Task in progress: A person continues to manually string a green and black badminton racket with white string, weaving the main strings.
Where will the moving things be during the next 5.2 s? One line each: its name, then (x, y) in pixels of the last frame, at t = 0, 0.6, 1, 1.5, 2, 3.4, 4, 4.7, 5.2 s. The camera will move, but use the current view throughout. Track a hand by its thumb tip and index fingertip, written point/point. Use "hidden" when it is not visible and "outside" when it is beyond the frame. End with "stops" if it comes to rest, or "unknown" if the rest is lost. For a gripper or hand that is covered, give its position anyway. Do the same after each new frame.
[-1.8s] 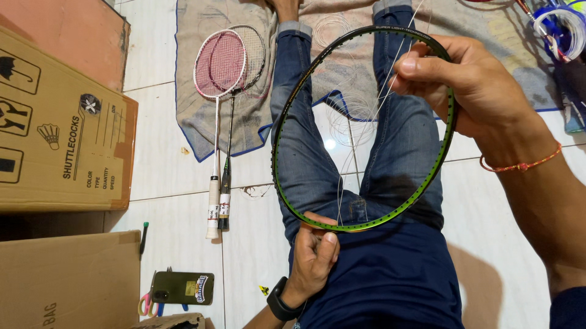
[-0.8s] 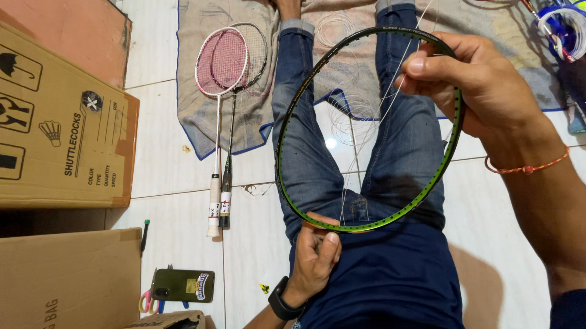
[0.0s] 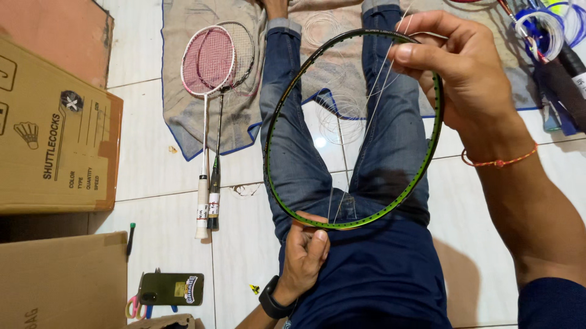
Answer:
green and black badminton racket: (353, 130) (335, 127) (342, 131) (341, 130) (337, 130) (326, 55) (326, 56) (325, 53) (303, 42)
white racket string: (366, 123) (354, 95) (348, 102) (345, 103) (343, 103) (336, 111) (337, 112) (326, 114) (328, 117)
left hand: (322, 232)/(325, 222) (311, 229)/(313, 220) (314, 232)/(317, 223) (314, 234)/(317, 224) (313, 232)/(316, 223) (322, 170)/(326, 173) (324, 170)/(328, 157) (333, 187)/(325, 195) (307, 149)/(309, 162)
right hand: (396, 53)/(402, 31) (540, 22)/(526, 19) (418, 5)/outside (407, 12)/outside (396, 24)/(398, 18) (330, 142)/(328, 142) (330, 143)/(331, 142) (325, 171)/(322, 169) (345, 152)/(341, 140)

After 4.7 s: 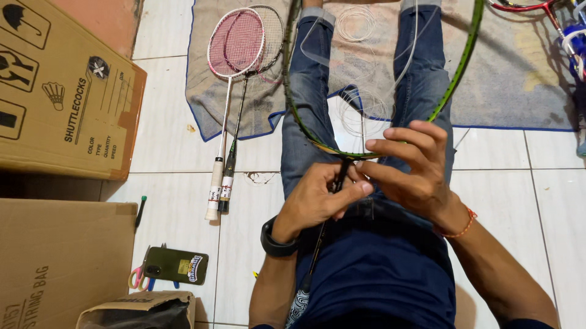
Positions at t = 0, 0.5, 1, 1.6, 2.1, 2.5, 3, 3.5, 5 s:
green and black badminton racket: (381, 46) (361, 31) (331, 33) (333, 36) (360, 33) (279, 27) (148, 40) (297, 36) (408, 68)
white racket string: (374, 110) (369, 114) (382, 140) (371, 116) (362, 107) (397, 101) (395, 109) (337, 142) (394, 88)
left hand: (368, 185)/(358, 193) (347, 143)/(346, 157) (334, 131)/(331, 148) (336, 135)/(327, 155) (353, 141)/(342, 164) (300, 130)/(301, 140) (227, 139)/(229, 138) (290, 141)/(287, 146) (366, 188)/(374, 200)
right hand: (364, 168)/(360, 166) (383, 152)/(380, 138) (412, 112)/(405, 107) (401, 136)/(414, 119) (361, 144)/(364, 169) (424, 96)/(429, 92) (434, 102)/(436, 107) (366, 133)/(374, 149) (398, 2)/outside

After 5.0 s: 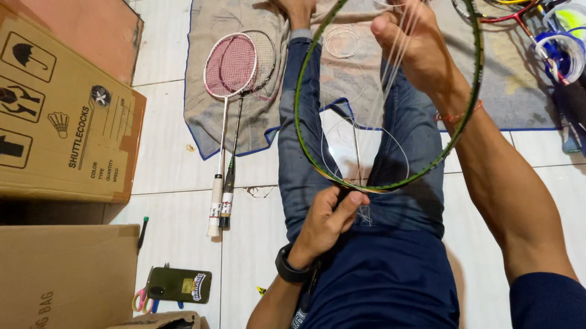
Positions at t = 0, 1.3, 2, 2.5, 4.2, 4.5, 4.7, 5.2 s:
green and black badminton racket: (388, 82) (312, 73) (374, 88) (356, 97) (374, 135) (351, 129) (338, 126) (355, 127)
white racket string: (377, 101) (347, 135) (368, 106) (362, 101) (384, 116) (372, 109) (366, 106) (374, 109)
left hand: (359, 195)/(367, 206) (318, 196)/(326, 207) (349, 201)/(358, 215) (344, 197)/(351, 212) (354, 218)/(361, 225) (338, 214)/(347, 222) (330, 211)/(339, 216) (342, 216)/(353, 222)
right hand: (373, 26)/(379, 15) (440, 79)/(439, 82) (357, 5)/(366, 25) (377, 22)/(392, 51) outside/(458, 1) unknown

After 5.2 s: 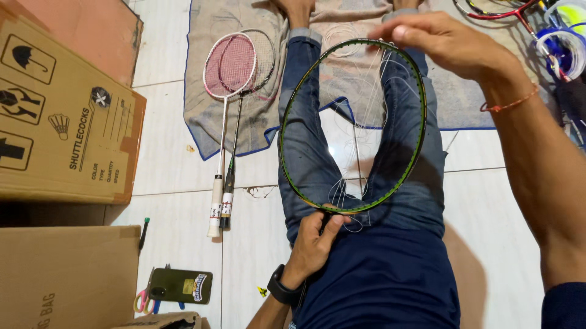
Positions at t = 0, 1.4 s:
green and black badminton racket: (353, 126) (342, 141)
white racket string: (371, 108) (367, 123)
left hand: (340, 215)/(351, 221) (328, 220)/(339, 223)
right hand: (395, 32)/(373, 38) (405, 48)/(392, 42)

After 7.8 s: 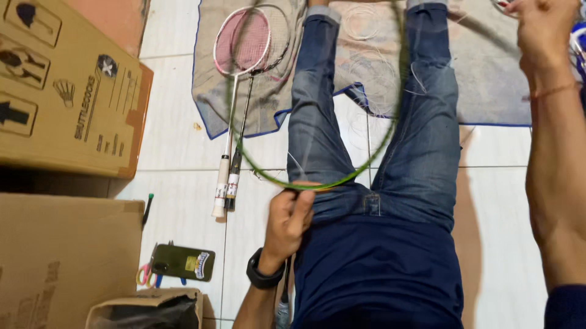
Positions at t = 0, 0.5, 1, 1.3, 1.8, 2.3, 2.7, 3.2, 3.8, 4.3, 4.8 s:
green and black badminton racket: (317, 73) (361, 92) (226, 74) (287, 81) (252, 105) (259, 106) stops
white racket string: (375, 91) (380, 88) (385, 84) (395, 76) (400, 86) (386, 99) (403, 43) (392, 54) (385, 68) (388, 51) (387, 54)
left hand: (304, 194)/(319, 191) (334, 204)/(345, 209) (271, 179)/(280, 189) (292, 144)/(304, 148) (260, 140)/(271, 149) (302, 123)/(296, 100) (275, 63)/(287, 74) (313, 69)/(323, 72) (291, 68)/(292, 62) (251, 70)/(267, 72) (273, 60)/(288, 68)

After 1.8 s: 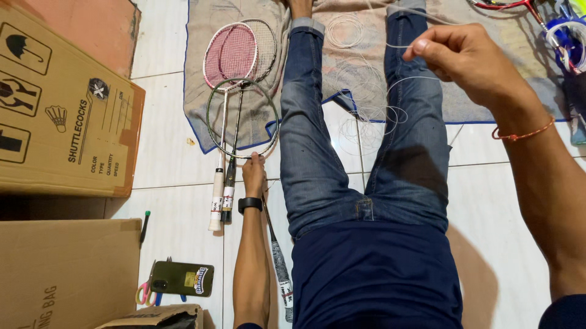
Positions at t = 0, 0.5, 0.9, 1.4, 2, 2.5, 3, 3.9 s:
white racket string: (380, 96) (368, 109) (378, 56) (370, 66) (362, 81) (361, 66) (361, 68) (335, 89)
left hand: (254, 152)/(266, 160) (289, 135)/(282, 114) (259, 80)/(272, 89) (296, 84)/(306, 85) (272, 86)/(273, 79) (234, 90)/(249, 91) (253, 80)/(269, 87) (251, 84)/(271, 91)
right hand: (414, 46)/(406, 61) (373, 104)/(370, 115) (492, 36)/(482, 52) (429, 54)/(423, 71) (408, 78)/(405, 96) (486, 45)/(474, 63) (465, 56)/(447, 75) (407, 93)/(392, 96)

